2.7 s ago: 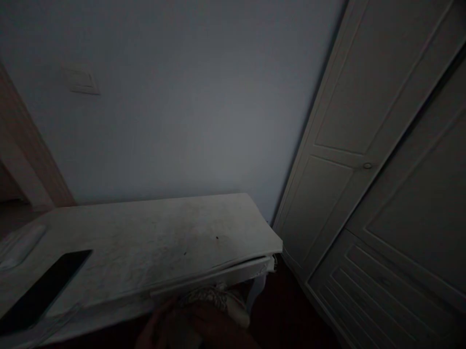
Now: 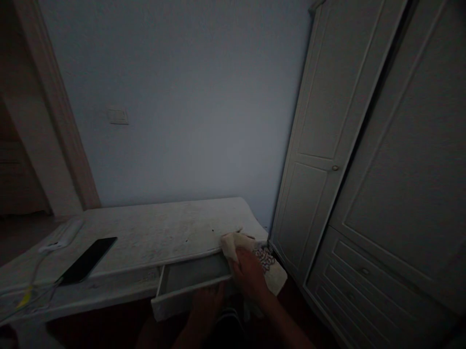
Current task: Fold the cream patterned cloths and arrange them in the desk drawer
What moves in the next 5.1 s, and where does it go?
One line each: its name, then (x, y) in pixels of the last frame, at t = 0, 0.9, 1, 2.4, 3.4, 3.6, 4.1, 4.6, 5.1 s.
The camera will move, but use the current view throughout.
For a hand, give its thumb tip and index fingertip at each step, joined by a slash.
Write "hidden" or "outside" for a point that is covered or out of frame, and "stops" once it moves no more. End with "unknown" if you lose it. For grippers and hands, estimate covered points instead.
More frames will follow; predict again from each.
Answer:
cream patterned cloth: (256, 262) (260, 292) (261, 300) (231, 305) (206, 287) (206, 285) (209, 292) (207, 300) (216, 280)
white desk drawer: (200, 281) (209, 289) (207, 293) (213, 295) (213, 295) (213, 295) (210, 300) (211, 307) (209, 309)
left hand: (219, 298)/(222, 284) (198, 329)/(203, 318) (199, 339)/(206, 324) (203, 311)/(211, 301) (193, 324)/(210, 287) (191, 316)/(208, 284) outside/(216, 337) outside outside
right hand: (231, 259)/(230, 255) (225, 292)/(229, 295) (227, 295)/(231, 302) (217, 330)/(216, 318) (220, 309)/(215, 290) (221, 294)/(217, 285) (225, 308)/(227, 291) (210, 333)/(198, 307) (217, 283)/(206, 274)

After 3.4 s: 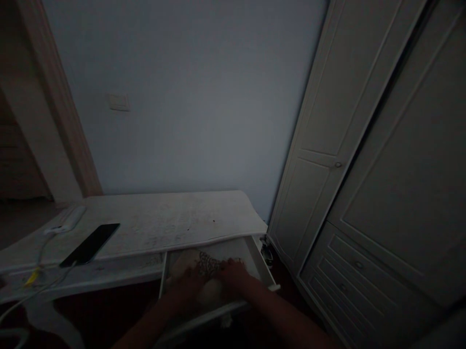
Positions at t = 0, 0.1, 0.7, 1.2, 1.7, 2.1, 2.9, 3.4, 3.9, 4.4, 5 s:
cream patterned cloth: (207, 273) (206, 271) (209, 278) (207, 285) (216, 268) (207, 261) (201, 272) (201, 269) (235, 271) (222, 267) (213, 276)
white desk drawer: (213, 281) (213, 281) (211, 285) (211, 291) (210, 293) (214, 292) stops
left hand: (194, 306)/(211, 274) (193, 299)/(209, 271) (206, 330)/(216, 319) (200, 348)/(211, 335) (208, 343)/(211, 333) (205, 333)/(204, 323) (202, 330)/(204, 326) (201, 326)/(203, 327) (201, 323)/(200, 326) stops
right hand: (220, 294)/(215, 276) (221, 281)/(217, 272) (225, 293)/(227, 277) (210, 314)/(199, 291) (217, 270)/(207, 262) (195, 265)/(199, 248) (180, 268)/(182, 253) (170, 281)/(174, 259) (216, 257)/(217, 244) (192, 271)/(195, 253) (210, 294)/(198, 283)

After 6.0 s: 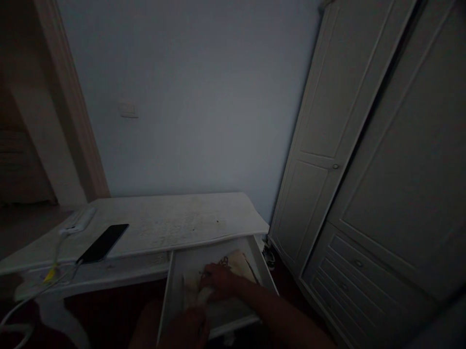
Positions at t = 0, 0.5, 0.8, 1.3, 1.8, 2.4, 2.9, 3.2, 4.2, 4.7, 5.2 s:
cream patterned cloth: (218, 277) (227, 260) (206, 270) (213, 279) (207, 268) (237, 273) (240, 274) (234, 269) (215, 285) (223, 280) hidden
right hand: (207, 299)/(201, 285) (205, 261)/(207, 251) (181, 298)/(179, 280) (183, 309)/(182, 311) (185, 269)/(181, 263) (229, 249)/(222, 239) (229, 255)/(230, 239) (210, 260)/(214, 244) (184, 311)/(179, 316) (212, 253)/(208, 246) unknown

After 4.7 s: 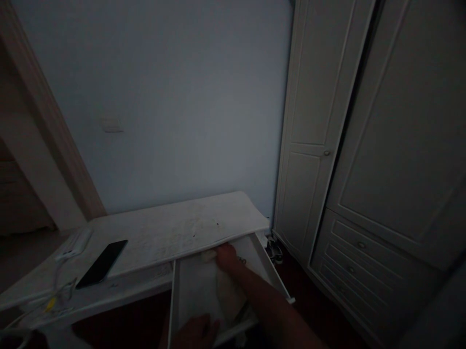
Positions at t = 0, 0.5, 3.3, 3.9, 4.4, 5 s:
cream patterned cloth: (229, 281) hidden (230, 286) (243, 281) (226, 275) (247, 271)
left hand: (214, 321)/(211, 328) (215, 316)/(215, 327) (209, 316)/(209, 318) (213, 315)/(214, 321) unknown

